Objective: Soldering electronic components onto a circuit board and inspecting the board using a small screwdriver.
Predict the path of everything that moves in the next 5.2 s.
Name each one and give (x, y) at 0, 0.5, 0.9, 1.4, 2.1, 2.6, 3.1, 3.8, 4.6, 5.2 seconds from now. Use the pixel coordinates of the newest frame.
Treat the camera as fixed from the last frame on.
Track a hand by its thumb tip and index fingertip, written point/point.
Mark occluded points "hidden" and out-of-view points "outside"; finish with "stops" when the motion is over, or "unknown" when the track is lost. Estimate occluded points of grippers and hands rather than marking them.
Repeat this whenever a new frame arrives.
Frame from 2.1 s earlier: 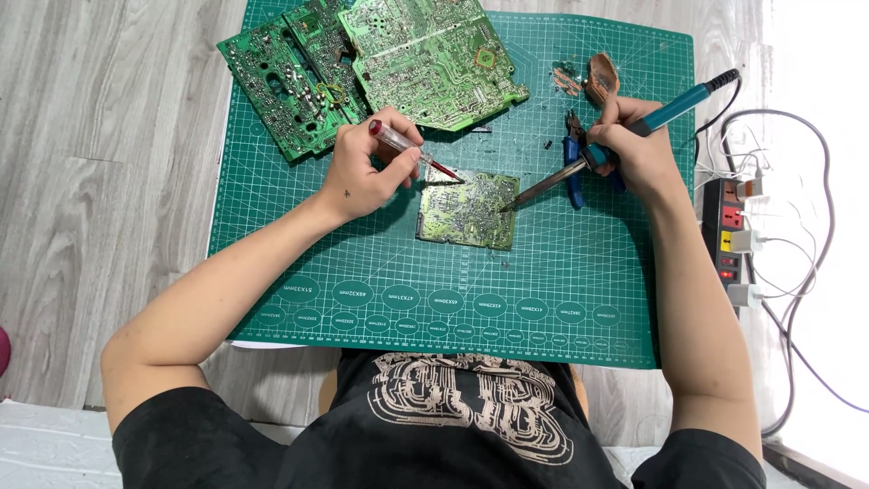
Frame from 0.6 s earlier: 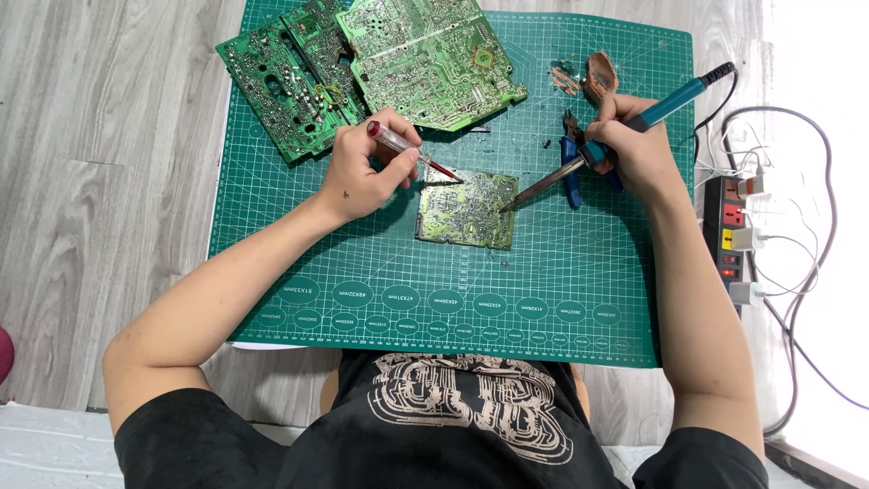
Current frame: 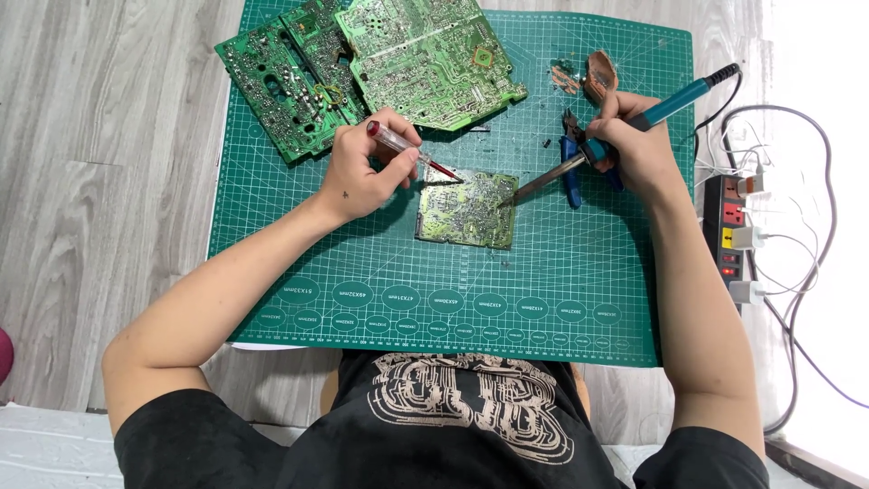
teal soldering iron: (619, 134) (620, 138) (617, 142) (621, 137) (626, 137) (628, 135) (626, 135) (624, 136) (636, 126) (640, 125)
small green circuit board: (467, 208) (467, 208) (467, 208) (467, 208) (468, 204) (466, 200) (465, 199) (465, 200) (470, 180) (470, 175)
right hand: (592, 126)/(601, 138) (590, 128)/(601, 140) (589, 128)/(601, 141) (592, 128)/(601, 140) (595, 126)/(609, 141) (597, 121)/(612, 136) (596, 123)/(609, 137) (596, 123)/(609, 138) (613, 114)/(625, 123) (618, 112)/(628, 122)

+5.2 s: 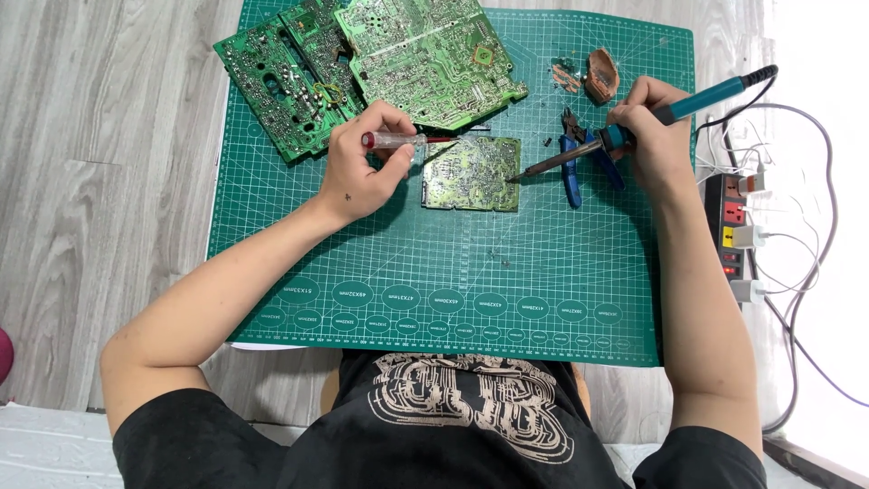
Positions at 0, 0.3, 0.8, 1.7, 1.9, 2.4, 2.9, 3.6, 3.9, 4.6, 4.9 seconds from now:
teal soldering iron: (642, 124) (631, 130) (625, 131) stops
small red and clear screwdriver: (409, 140) (419, 153) (423, 172) (424, 172) (423, 172) (424, 172) (428, 172) (427, 171) (428, 172) (435, 178) (433, 179)
left hand: (408, 150)/(408, 136) (414, 158)/(416, 150) (420, 176)/(427, 170) (423, 178)/(426, 170) (423, 179)/(426, 170) (421, 178)/(427, 169) (426, 178)/(429, 169) (423, 177)/(429, 167) (424, 177)/(429, 168) (430, 186)/(437, 176) (430, 187)/(436, 178)
right hand: (620, 110)/(631, 121) (604, 114)/(618, 128) (597, 116)/(610, 126) (590, 120)/(606, 131) stops

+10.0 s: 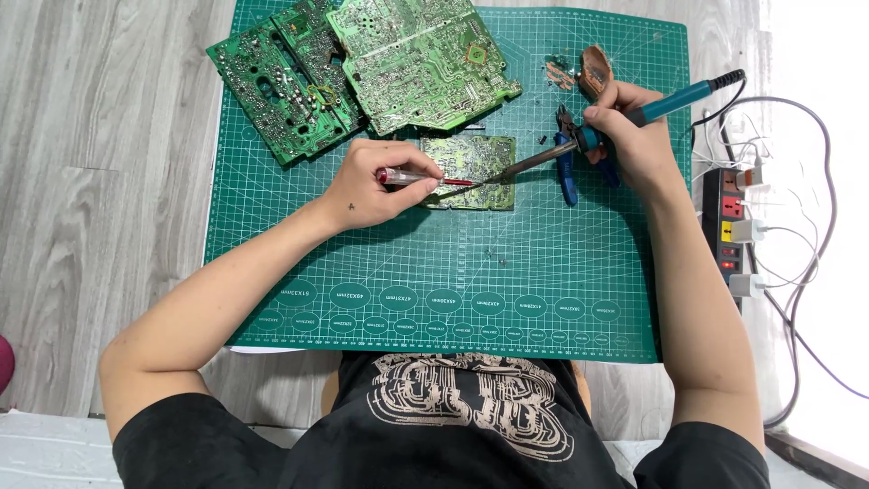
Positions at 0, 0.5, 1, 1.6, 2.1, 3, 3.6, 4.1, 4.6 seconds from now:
teal soldering iron: (614, 128) (614, 128) (613, 129) (613, 129) (611, 131) (608, 131) (610, 131) (611, 132) (676, 84)
right hand: (586, 111)/(598, 124) (587, 112)/(600, 123) (588, 112)/(600, 125) (587, 113)/(599, 125) (585, 114)/(597, 125) (581, 115)/(593, 127) (581, 116)/(593, 129) (582, 117)/(593, 129) (724, 46)/(692, 82)

